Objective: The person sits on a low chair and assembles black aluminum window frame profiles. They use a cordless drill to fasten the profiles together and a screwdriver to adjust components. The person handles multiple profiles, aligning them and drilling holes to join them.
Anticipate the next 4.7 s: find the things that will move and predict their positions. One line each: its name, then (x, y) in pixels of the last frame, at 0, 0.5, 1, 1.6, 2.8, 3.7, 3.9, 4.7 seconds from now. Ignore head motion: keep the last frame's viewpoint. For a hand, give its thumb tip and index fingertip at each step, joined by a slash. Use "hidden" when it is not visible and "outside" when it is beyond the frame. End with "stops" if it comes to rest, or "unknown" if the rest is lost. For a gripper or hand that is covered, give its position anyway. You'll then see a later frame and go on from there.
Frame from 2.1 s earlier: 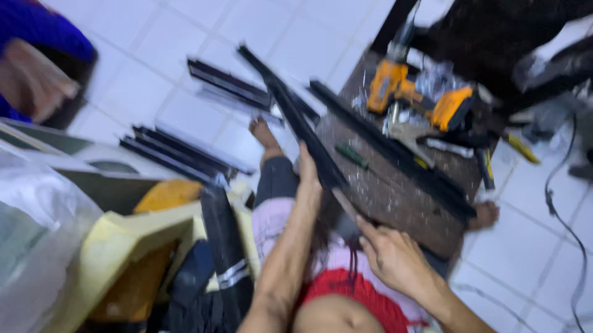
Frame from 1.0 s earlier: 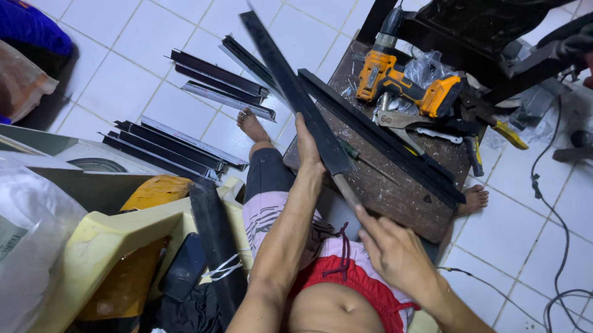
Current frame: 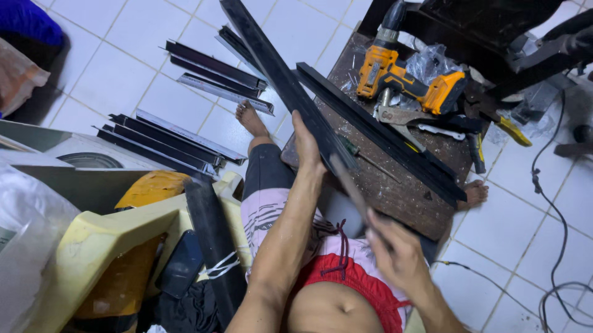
black aluminum profile with white label film: (285, 83) (283, 75) (284, 80) (285, 86) (269, 96) (210, 11) outside (308, 142)
flat metal file: (359, 203) (369, 222) (353, 187) (361, 202) (373, 202) (452, 118) (466, 84) (398, 118)
left hand: (293, 112)/(321, 115) (283, 97)/(307, 95) (283, 98)/(311, 98) (287, 116)/(315, 118) (287, 102)/(263, 95) (292, 90)/(246, 62) (264, 52)/(221, 16) (282, 144)/(315, 144)
right hand: (363, 225)/(364, 198) (381, 262)/(384, 236) (362, 216)/(360, 192) (359, 220)/(359, 196) (389, 238)/(391, 217) (408, 158)/(415, 145) (406, 134)/(416, 123) (329, 157)/(334, 144)

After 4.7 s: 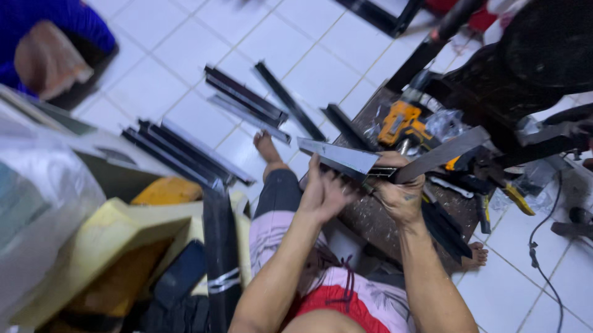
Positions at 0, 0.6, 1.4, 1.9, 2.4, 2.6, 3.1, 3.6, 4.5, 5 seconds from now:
black aluminum profile with white label film: (345, 161) (325, 150) (314, 135) (318, 142) (326, 141) (325, 137) (322, 134) (324, 135) (320, 119) (315, 117)
flat metal file: (440, 155) (397, 241) (367, 232) (361, 232) (365, 218) (362, 212) (365, 218) (383, 235) (364, 191) (360, 243)
left hand: (316, 158)/(346, 165) (328, 143)/(344, 152) (329, 151)/(335, 157) (323, 145)/(335, 156) (328, 144)/(341, 153) (325, 142)/(339, 154) (322, 143)/(337, 153) (318, 133)/(335, 144) (320, 128)/(336, 139) (313, 121)/(335, 132)
right hand: (365, 178)/(374, 167) (404, 288)/(411, 254) (381, 268)/(374, 235) (373, 263)/(369, 224) (369, 247)/(367, 210) (368, 243)/(364, 210) (373, 253)/(367, 207) (395, 288)/(400, 255) (374, 244)/(376, 210) (372, 290)/(373, 257)

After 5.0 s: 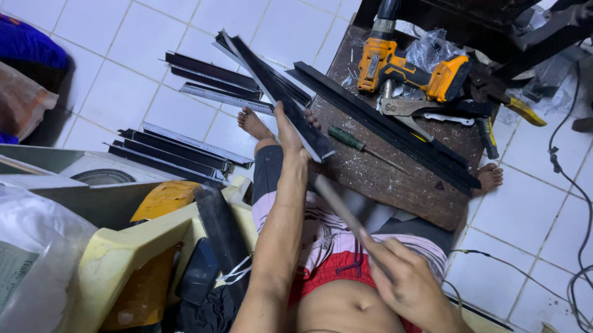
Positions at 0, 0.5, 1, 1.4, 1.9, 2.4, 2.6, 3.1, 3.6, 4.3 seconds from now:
black aluminum profile with white label film: (278, 97) (288, 111) (303, 123) (285, 128) (377, 134) (445, 168) (417, 194) (401, 198) (423, 162) (415, 151)
flat metal file: (347, 217) (386, 210) (354, 213) (374, 150) (392, 141) (482, 201) (443, 240) (416, 235) (399, 163) (422, 174)
black aluminum profile: (385, 127) (385, 127) (385, 127) (385, 127) (385, 127) (371, 130) (382, 133) (404, 106) (388, 101) (372, 141)
left hand: (276, 102)/(303, 107) (286, 106)/(292, 105) (291, 113)/(301, 114) (297, 126)/(282, 125) (403, 211)/(379, 180) (339, 114)/(354, 102) (339, 111)/(352, 107) (363, 89)/(368, 79) (297, 111)/(299, 97) (279, 156)/(282, 144)
right hand: (370, 261)/(362, 229) (392, 252)/(398, 224) (369, 253)/(370, 228) (376, 193)/(389, 168) (384, 178)/(400, 162) (458, 229)/(474, 207) (446, 260)/(458, 237) (423, 242)/(426, 222) (413, 180)/(418, 164) (424, 179)/(429, 179)

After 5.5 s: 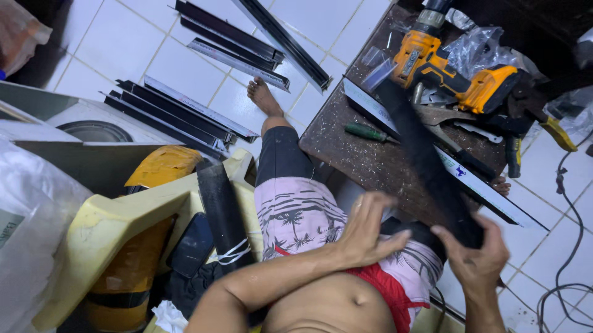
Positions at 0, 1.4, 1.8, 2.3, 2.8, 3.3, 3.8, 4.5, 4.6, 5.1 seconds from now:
black aluminum profile: (426, 157) (409, 198) (391, 194) (387, 188) (387, 191) (390, 189) (390, 191) (395, 193) stops
orange cordless drill: (443, 70) (443, 70) (443, 70) (423, 61) (398, 146) (318, 158) (312, 155) (309, 164) (304, 164) (304, 175)
left hand: (408, 235)/(396, 194) (383, 183)/(386, 177) (380, 193)/(380, 186) (381, 197)/(381, 178) (392, 185)/(388, 178) (396, 194)/(394, 178) (400, 186)/(392, 177) (403, 180)/(409, 179) (404, 183)/(410, 181) (406, 185)/(416, 176)
right hand: (437, 227)/(474, 213) (430, 228)/(440, 207) (438, 196)/(446, 179) (439, 83)/(448, 35) (450, 172)/(459, 142) (389, 177)/(382, 152) (384, 175)/(385, 150) (380, 177)/(375, 161) (376, 178)/(372, 162) (372, 184)/(371, 161)

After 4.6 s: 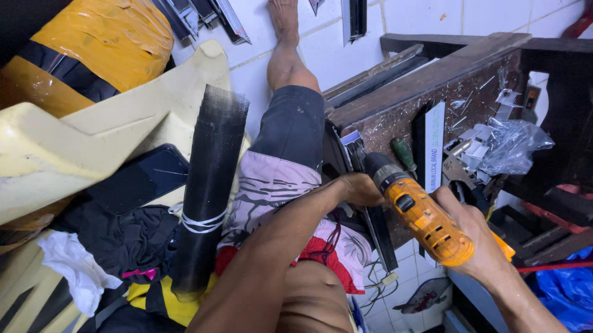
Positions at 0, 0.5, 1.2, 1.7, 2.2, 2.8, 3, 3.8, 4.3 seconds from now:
black aluminum profile: (371, 203) (367, 202) (368, 205) (369, 204) (369, 202) (370, 208) (371, 204) (381, 217) (377, 196)
orange cordless drill: (424, 216) (413, 223) (422, 226) (421, 221) (409, 229) (410, 231) (416, 229) outside outside
left hand: (380, 197)/(384, 198) (376, 195)/(388, 194) (371, 202)/(382, 194) (379, 197)/(385, 193) (373, 204)/(386, 198) (383, 207)/(387, 204) (381, 208)/(392, 203) (382, 227)/(398, 222) (381, 226)/(403, 222)
right hand: (420, 229)/(428, 212) (410, 230)/(426, 209) (416, 240)/(434, 228) (414, 236)/(425, 219) (404, 240)/(416, 218) (403, 241)/(418, 219) (407, 236)/(426, 220) outside/(498, 319) outside

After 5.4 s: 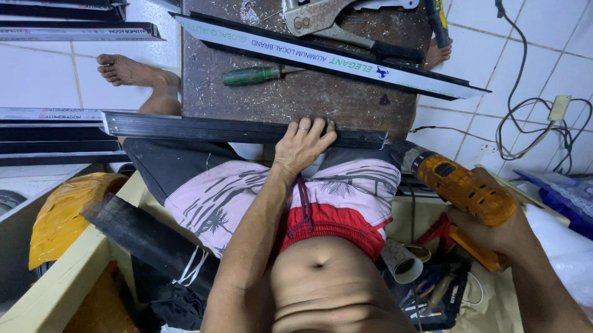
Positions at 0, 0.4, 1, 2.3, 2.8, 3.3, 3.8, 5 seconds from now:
orange cordless drill: (463, 192) (461, 192) (453, 198) (455, 197) (453, 195) (449, 200) stops
right hand: (448, 212)/(462, 187) (446, 213)/(462, 192) (445, 217)/(457, 187) (445, 218)/(454, 191) (443, 216)/(450, 190) (439, 223)/(444, 189) (437, 215)/(448, 189) (441, 226)/(450, 202)

